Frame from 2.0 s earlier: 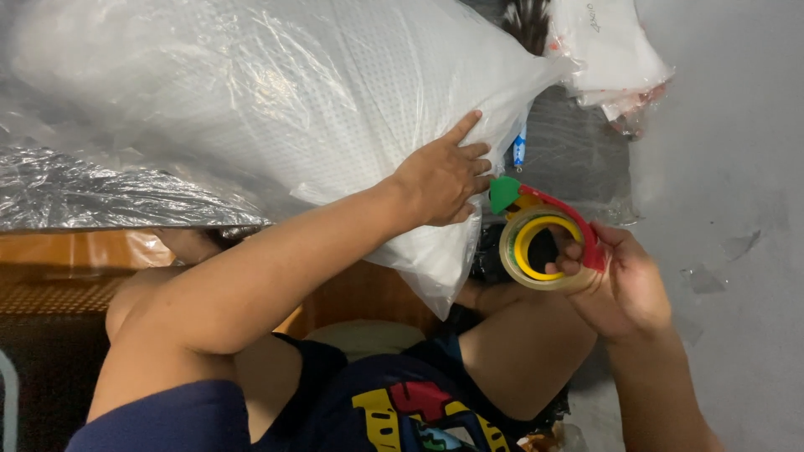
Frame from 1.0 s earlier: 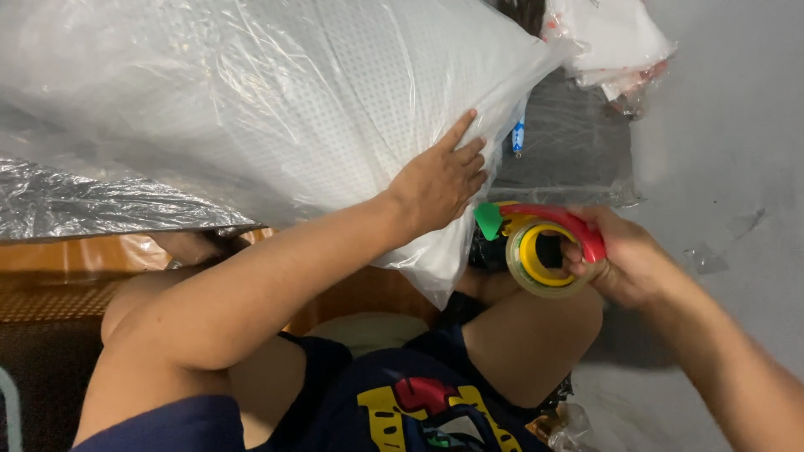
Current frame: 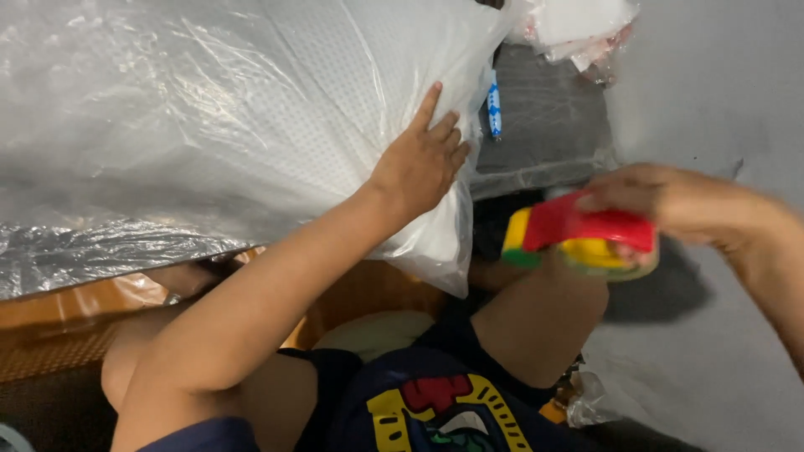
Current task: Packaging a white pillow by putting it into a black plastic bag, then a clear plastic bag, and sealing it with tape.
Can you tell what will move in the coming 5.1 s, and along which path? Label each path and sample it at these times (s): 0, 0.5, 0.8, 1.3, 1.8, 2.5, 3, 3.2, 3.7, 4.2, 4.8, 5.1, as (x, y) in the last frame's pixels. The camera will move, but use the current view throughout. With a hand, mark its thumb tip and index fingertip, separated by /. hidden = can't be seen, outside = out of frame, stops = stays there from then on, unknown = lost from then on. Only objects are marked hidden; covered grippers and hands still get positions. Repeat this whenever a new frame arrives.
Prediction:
white pillow in clear plastic bag: (245, 107) (244, 77) (247, 64) (249, 58) (242, 59) (256, 70) (262, 65) (261, 57) (237, 51) (277, 59) (287, 53) (303, 51)
red and yellow tape dispenser: (584, 235) (574, 110) (551, 89) (576, 96) stops
feather duster with blue handle: (492, 56) (492, 56) (492, 56) (492, 56) (492, 56) (492, 56) (492, 56) (492, 56) (492, 56) (492, 56) outside outside
left hand: (451, 175)/(464, 143) (462, 258)/(479, 193) (428, 276)/(460, 237) (427, 274)/(458, 242) (425, 286)/(455, 259) (442, 286)/(458, 272) (133, 21)/outside (103, 22)/(18, 9) outside (167, 186)/(169, 256) (188, 168)/(155, 188) (216, 178)/(196, 192)
right hand: (589, 199)/(581, 230) (573, 106)/(582, 116) (530, 102)/(556, 95) (430, 111)/(455, 60) (498, 66)/(503, 9) (466, 72)/(471, 24) (443, 102)/(454, 130) (445, 92)/(451, 117) (412, 139)/(445, 70) (503, 77)/(516, 69) (483, 105)/(506, 90) (517, 76)/(518, 81)

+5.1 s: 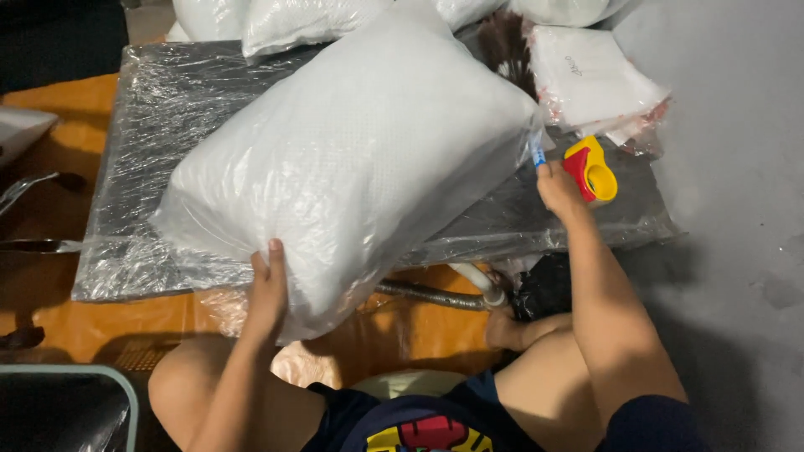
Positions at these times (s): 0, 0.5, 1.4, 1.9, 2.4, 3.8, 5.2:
white pillow in clear plastic bag: (358, 157) (360, 158) (387, 153) (373, 171) (377, 165) (375, 165) (399, 159)
feather duster with blue handle: (513, 69) (564, 37) (180, 312) (480, 45) (465, 104) (324, 65) (456, 134)
left hand: (276, 235)/(268, 251) (321, 265)/(314, 265) (416, 266)/(392, 256) (353, 291)/(347, 305) (316, 242)/(265, 232) (317, 254)/(282, 235) (331, 240)/(281, 227)
right hand: (540, 166)/(546, 171) (585, 137)/(585, 130) (459, 229)/(447, 208) (566, 129)/(569, 125) (514, 187)/(516, 188) (463, 83)/(481, 64) (511, 229)/(520, 213)

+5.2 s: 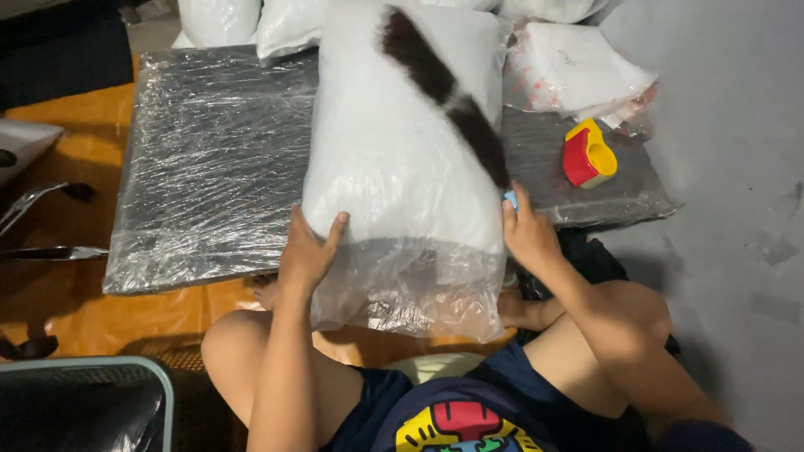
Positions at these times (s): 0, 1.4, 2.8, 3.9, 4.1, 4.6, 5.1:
white pillow in clear plastic bag: (404, 138) (394, 136) (399, 132) (365, 126) (377, 131) (387, 143) (375, 130)
feather duster with blue handle: (457, 107) (507, 95) hidden (504, 107) stops
left hand: (346, 213)/(295, 208) (337, 219)/(293, 220) (353, 221)/(331, 234) (441, 234)/(470, 194) (442, 243)/(474, 207) (451, 251)/(476, 212) (452, 253)/(472, 214)
right hand: (509, 204)/(516, 190) (520, 169)/(541, 150) (478, 194)/(490, 183) (451, 297)/(458, 286) (566, 305)/(598, 292) (581, 327)/(598, 330) (544, 311)/(552, 325)

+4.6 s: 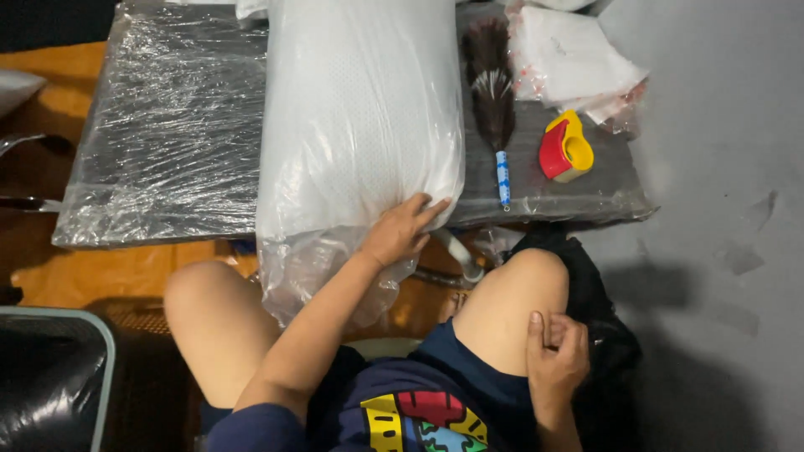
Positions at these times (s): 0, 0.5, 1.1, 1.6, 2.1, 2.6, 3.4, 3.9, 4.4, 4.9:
white pillow in clear plastic bag: (362, 119) (350, 104) (344, 102) (322, 102) (322, 102) (322, 102) (354, 102) (354, 114) (350, 113) (344, 112)
feather duster with blue handle: (494, 100) (494, 100) (494, 100) (482, 87) (459, 36) (365, 279) (262, 206) (398, 5) (475, 74) (414, 130)
left hand: (421, 235)/(446, 198) (421, 237)/(442, 198) (435, 275)/(432, 227) (410, 413)/(452, 366) unknown
right hand: (535, 318)/(551, 322) (501, 299)/(507, 313) (526, 288)/(537, 303) (492, 177)/(513, 168) (487, 126)/(495, 114) (487, 285)/(473, 263) (379, 165)/(380, 148) (477, 56)/(484, 40) (500, 176)/(503, 171) (469, 251)/(472, 236)

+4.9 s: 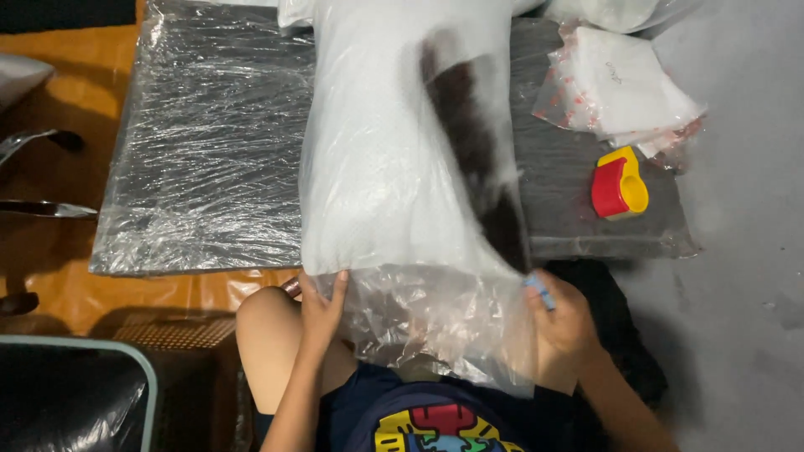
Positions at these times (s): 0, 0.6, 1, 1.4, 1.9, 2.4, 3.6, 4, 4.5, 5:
white pillow in clear plastic bag: (408, 144) (413, 135) (416, 130) (421, 143) (421, 143) (418, 149) (428, 154) (413, 149) stops
feather duster with blue handle: (484, 169) (482, 121) (394, 213) (602, 14) (360, 168) (504, 34) (468, 197) (440, 258) (445, 175) (549, 80)
left hand: (349, 267)/(310, 252) (495, 290)/(420, 207) (473, 278)/(429, 229) (475, 277)/(425, 244) (468, 281)/(427, 239) (470, 281)/(427, 239) (326, 300)/(284, 286) (314, 303)/(327, 297) (316, 303)/(329, 290) (349, 301)/(341, 294)
right hand: (530, 294)/(533, 278) (544, 261)/(551, 234) (531, 243)/(520, 219) (624, 82)/(639, 64) (490, 147)/(504, 142) (551, 125)/(555, 125) (538, 298)/(536, 274) (540, 317)/(534, 295) (523, 273)/(525, 243) (567, 152)/(572, 147)

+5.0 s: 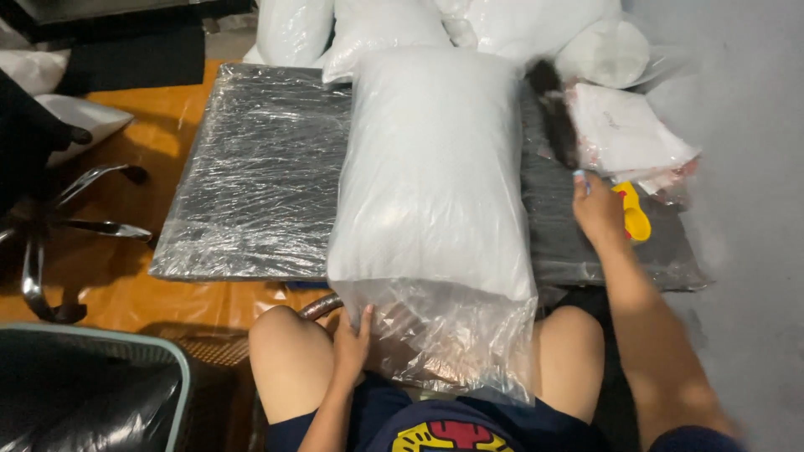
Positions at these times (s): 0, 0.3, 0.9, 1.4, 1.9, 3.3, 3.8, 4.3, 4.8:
white pillow in clear plastic bag: (433, 176) (429, 174) (433, 173) (427, 177) (433, 181) (446, 181) (454, 188) stops
feather duster with blue handle: (557, 119) (534, 139) (377, 286) (390, 181) (556, 139) (562, 173) stops
left hand: (368, 311)/(361, 306) (370, 310)/(364, 306) (367, 328)/(360, 330) (372, 307)/(356, 301) (370, 315)/(347, 306) (369, 312)/(328, 286) (456, 305)/(449, 282) (470, 259)/(471, 241) (484, 360)/(472, 359)
right hand: (575, 183)/(580, 180) (558, 219)/(563, 214) (504, 300)/(491, 279) (511, 238)/(504, 214) (567, 213)/(583, 199) (532, 335)/(582, 296) (592, 298)/(590, 295) (515, 325)/(522, 311) (542, 306)/(542, 302)

